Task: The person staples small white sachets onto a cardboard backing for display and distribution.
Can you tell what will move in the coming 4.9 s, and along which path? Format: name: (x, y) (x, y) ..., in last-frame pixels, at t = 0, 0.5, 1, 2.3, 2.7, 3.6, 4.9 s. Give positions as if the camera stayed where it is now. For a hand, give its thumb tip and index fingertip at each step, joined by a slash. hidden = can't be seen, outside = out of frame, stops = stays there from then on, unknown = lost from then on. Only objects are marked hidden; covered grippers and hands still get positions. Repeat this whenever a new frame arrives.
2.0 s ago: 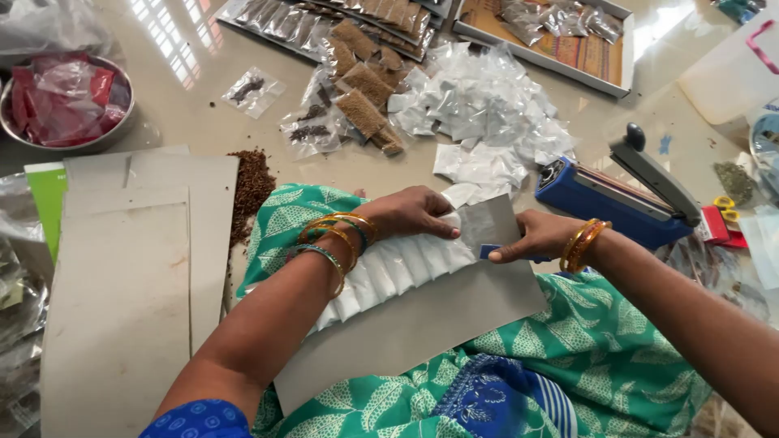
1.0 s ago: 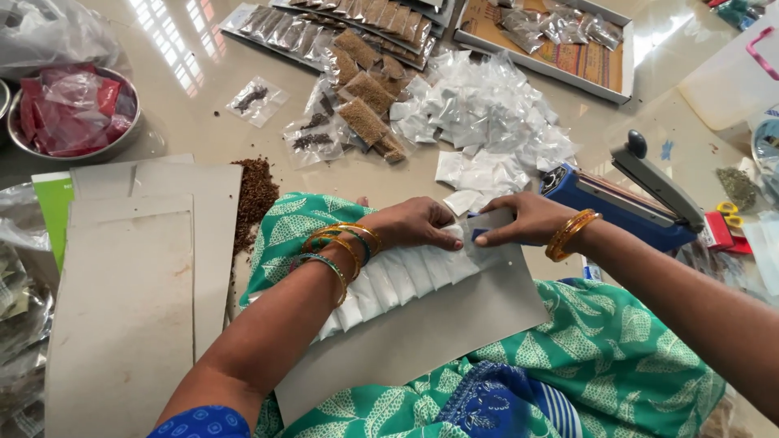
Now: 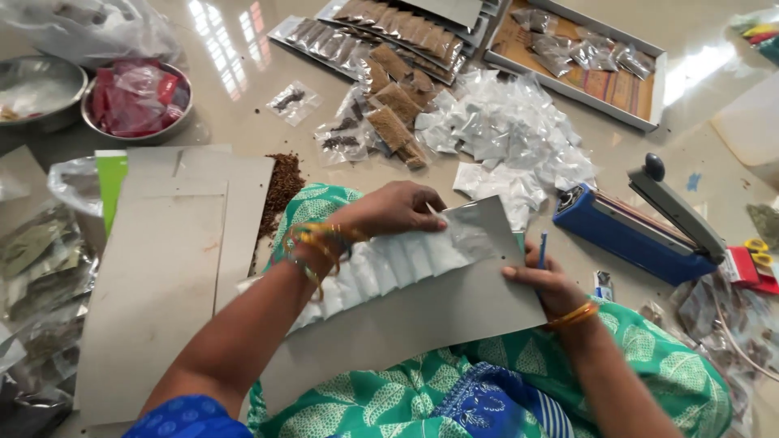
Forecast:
grey cardboard backing with a row of white sachets: (396, 298) (395, 306) (389, 311) (384, 317) (365, 295) (379, 280) (428, 261)
small blue stapler: (536, 251) (519, 257) (516, 264) (515, 265) (497, 223) hidden (469, 281)
left hand: (443, 228)/(439, 214) (392, 322)/(368, 259) (245, 338)/(229, 290) (297, 324)/(221, 291) (265, 349)/(253, 318) (290, 316)/(280, 288) (373, 268)/(373, 242)
right hand: (507, 272)/(497, 244) (499, 273)/(493, 262) (498, 278)/(494, 266) (499, 280)/(495, 271) (478, 240)/(472, 223) (483, 228)/(484, 213) (430, 296)/(450, 274)

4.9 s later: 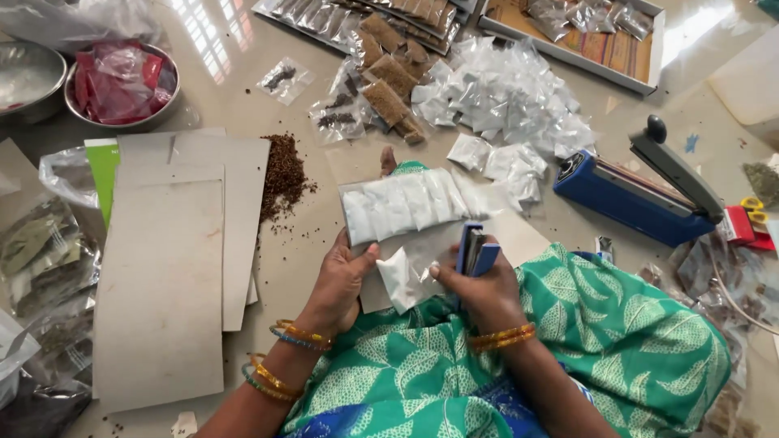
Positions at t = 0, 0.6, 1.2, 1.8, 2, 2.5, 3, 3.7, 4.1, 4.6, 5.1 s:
grey cardboard backing with a row of white sachets: (432, 237) (425, 233) (422, 227) (422, 227) (423, 229) (421, 224) (421, 223) (419, 224) (422, 225) stops
small blue stapler: (475, 255) (443, 271) (434, 256) (446, 253) (445, 253) (440, 253) (445, 249) (468, 281) (452, 323) (440, 295) (433, 297)
small white sachet: (400, 279) (382, 278) (375, 273) (388, 269) (385, 276) (374, 258) (379, 261) (389, 264) (393, 263) (397, 271) (397, 277)
left hand: (377, 246)/(376, 220) (352, 241)/(364, 238) (366, 252)/(365, 237) (377, 262)/(363, 242) (381, 272)/(358, 260) (372, 238)/(345, 219) (380, 245)/(355, 228) (391, 245)/(374, 223) (392, 243)/(373, 227) (399, 251)/(377, 229) (411, 254)/(416, 246)
right hand: (435, 272)/(455, 249) (413, 283)/(423, 271) (403, 268)/(417, 263) (417, 268)/(429, 251) (415, 266)/(427, 254) (409, 260)/(420, 249) (416, 256)/(425, 244) (463, 283)/(456, 254) (443, 299)/(429, 309) (437, 269)/(420, 277) (427, 270)/(418, 279)

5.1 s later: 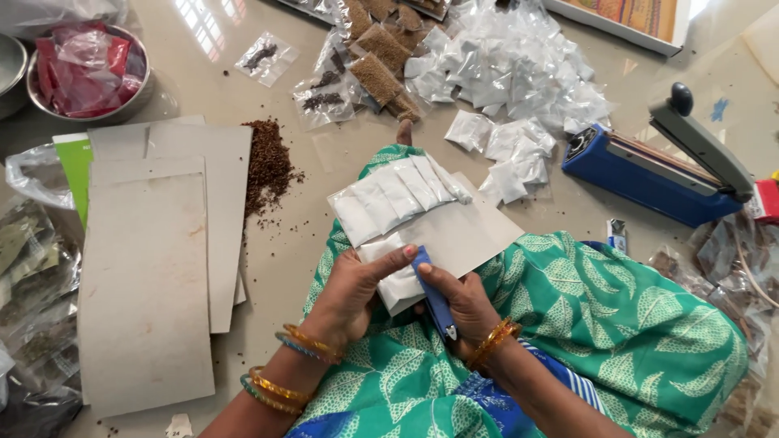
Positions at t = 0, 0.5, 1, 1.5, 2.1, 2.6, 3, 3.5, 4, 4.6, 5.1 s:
grey cardboard backing with a row of white sachets: (420, 225) (422, 227) (421, 226) (421, 225) (421, 226) (406, 225) (405, 222) (398, 225) (404, 221) stops
small blue stapler: (433, 293) (431, 292) (433, 292) (437, 292) (438, 296) (467, 345) (523, 175) (528, 173) (443, 245) (449, 245) (465, 322)
small white sachet: (393, 275) (395, 277) (397, 276) (399, 275) (395, 274) (368, 277) (364, 276) (357, 272) (357, 271) stops
small white sachet: hidden hidden hidden hidden hidden hidden hidden (478, 185) (386, 260) stops
left hand: (407, 252)/(414, 242) (404, 245)/(407, 240) (387, 238)/(397, 237) (388, 241)/(401, 240) (416, 258)/(416, 245) (385, 253)/(387, 246) (377, 253)/(382, 250) (368, 258)/(379, 255) (385, 255)/(391, 245) (384, 249)/(384, 240) (384, 246)/(381, 236)
right hand: (426, 266)/(418, 274) (422, 269)/(416, 267) (424, 269)/(417, 266) (430, 268)/(418, 271) (428, 274)/(424, 273) (454, 345)/(434, 332) (501, 194)/(532, 176) (482, 193)/(498, 176) (409, 255)/(419, 249) (416, 250)/(426, 247) (461, 309)/(444, 299)

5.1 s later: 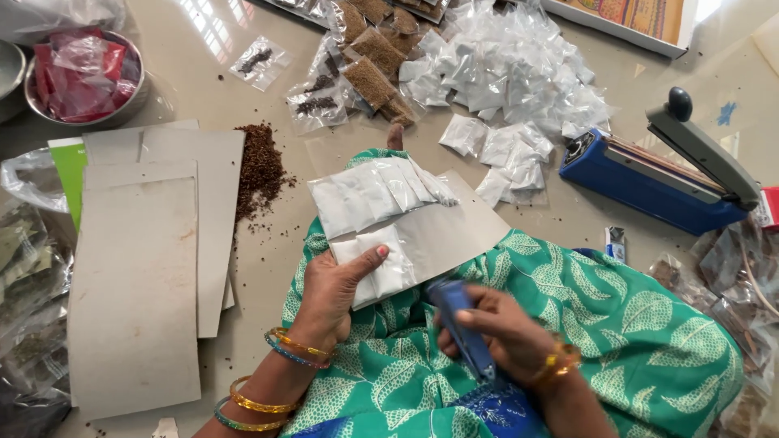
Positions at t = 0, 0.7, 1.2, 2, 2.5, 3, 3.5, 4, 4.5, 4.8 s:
grey cardboard backing with a row of white sachets: (402, 224) (399, 230) (390, 228) (377, 231) (374, 230) (373, 233) (374, 233) (376, 233) stops
small blue stapler: (464, 328) (424, 291) (401, 296) (516, 177) (499, 182) (434, 243) (464, 272) (446, 309) (421, 298) (426, 309)
small white sachet: (352, 270) (345, 282) (331, 287) (315, 280) stops
small white sachet: (385, 260) (377, 273) (360, 276) (346, 270) (346, 267) (340, 263) (340, 262) (342, 262) (339, 266) (338, 268)
small white sachet: (493, 186) (493, 186) (493, 186) (486, 199) (450, 190) (373, 262) (369, 262) (374, 263) (364, 265) (367, 266)
left hand: (381, 251)/(379, 240) (374, 261)/(375, 250) (352, 286)/(286, 238) (371, 315)/(375, 290) (375, 309)/(370, 290) (373, 309)/(383, 272) (374, 310)/(383, 273) (379, 313)/(388, 278) (385, 304)/(398, 268) (389, 315)/(398, 273)
right hand: (459, 315)/(443, 304) (413, 271)/(416, 271) (389, 275)/(391, 282) (481, 186)/(511, 190) (463, 198)/(476, 173) (402, 257)/(416, 245) (437, 279)/(445, 251) (434, 295)/(429, 305) (416, 279)/(412, 272) (416, 290)/(413, 294)

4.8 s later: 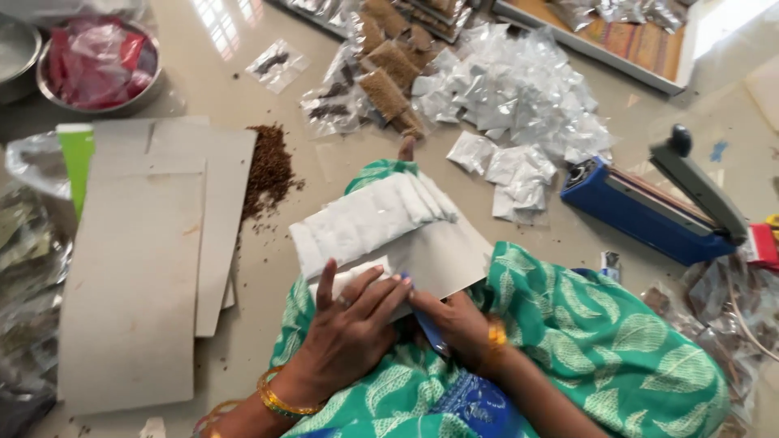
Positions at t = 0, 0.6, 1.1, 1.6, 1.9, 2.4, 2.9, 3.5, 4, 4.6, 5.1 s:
grey cardboard backing with a row of white sachets: (389, 243) (387, 242) (387, 240) (380, 244) (376, 245) (378, 244) (384, 242) (384, 243) (386, 244) (401, 225) (393, 227)
small blue stapler: (425, 319) (486, 141) (555, 162) (444, 233) (450, 240) (449, 235) (468, 335) (439, 303) (423, 316) (471, 334) (543, 236)
small white sachet: (318, 282) (315, 285) (319, 281) (318, 280) (314, 281) (314, 281) (316, 281) (315, 284) (305, 304) (310, 295) (314, 287)
small white sachet: (374, 274) (373, 264) (371, 267) (357, 263) (357, 263) (352, 266) (356, 266) (352, 269) hidden hidden (351, 260)
small white sachet: hidden hidden (526, 196) (390, 286) (398, 286) (397, 273) (399, 274) (395, 275) (381, 277) (376, 260) (371, 247)
left hand: (391, 324)/(404, 283) (384, 321)/(397, 284) (382, 313)/(398, 281) (382, 321)/(378, 287) (377, 316)/(380, 293) (383, 315)/(404, 279) (386, 318)/(402, 284) (384, 320)/(402, 287) (387, 320)/(405, 280) (387, 275)/(401, 231) (389, 293)/(413, 255)
right hand: (416, 300)/(412, 303) (471, 158)/(500, 142) (532, 175)/(545, 168) (422, 262)/(428, 242) (422, 264)/(433, 247) (421, 259)/(430, 243) (461, 327)/(448, 317) (437, 277)/(426, 288) (423, 307)/(407, 291) (459, 319)/(460, 315) (529, 219)/(524, 224)

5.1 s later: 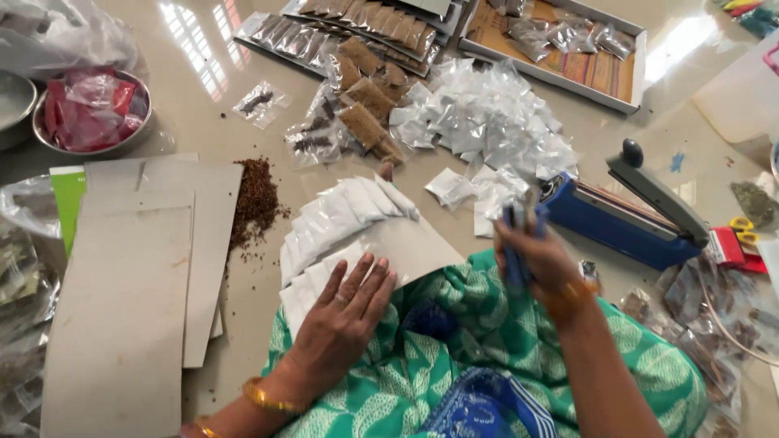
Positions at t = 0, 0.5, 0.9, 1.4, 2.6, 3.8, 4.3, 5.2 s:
grey cardboard backing with a row of white sachets: (369, 243) (364, 229) (354, 253) (351, 259) (358, 254) (367, 254) (386, 263) (381, 262)
small blue stapler: (517, 243) (483, 182) (489, 198) (435, 270) (408, 299) (419, 318) (425, 328) (528, 223)
small white sachet: (293, 308) (288, 296) (278, 320) (280, 318) (279, 318) (282, 327) (284, 325) (288, 321)
small white sachet: (309, 293) (306, 281) (296, 303) (298, 299) (297, 301) hidden hidden (307, 310)
small white sachet: (326, 279) (324, 268) (313, 289) (317, 286) (316, 287) hidden hidden (327, 300)
small white sachet: (348, 264) (346, 254) (340, 277) (337, 279) (339, 279) hidden hidden (345, 289)
small white sachet: hidden hidden (432, 208) (372, 281) (370, 279) (370, 281) (381, 280) (376, 283)
left hand: (369, 309)/(389, 270) (370, 298)/(387, 262) (362, 322)/(381, 289) (361, 322)/(376, 287) (366, 329)/(380, 291) (382, 329)/(390, 283) (390, 338)/(399, 289) (393, 328)/(397, 287)
right hand: (503, 228)/(499, 233) (454, 190)/(467, 193) (455, 214)/(470, 186) (406, 282)/(416, 263) (395, 315)/(387, 267) (411, 300)/(407, 284) (415, 303)/(412, 298) (507, 213)/(512, 214)

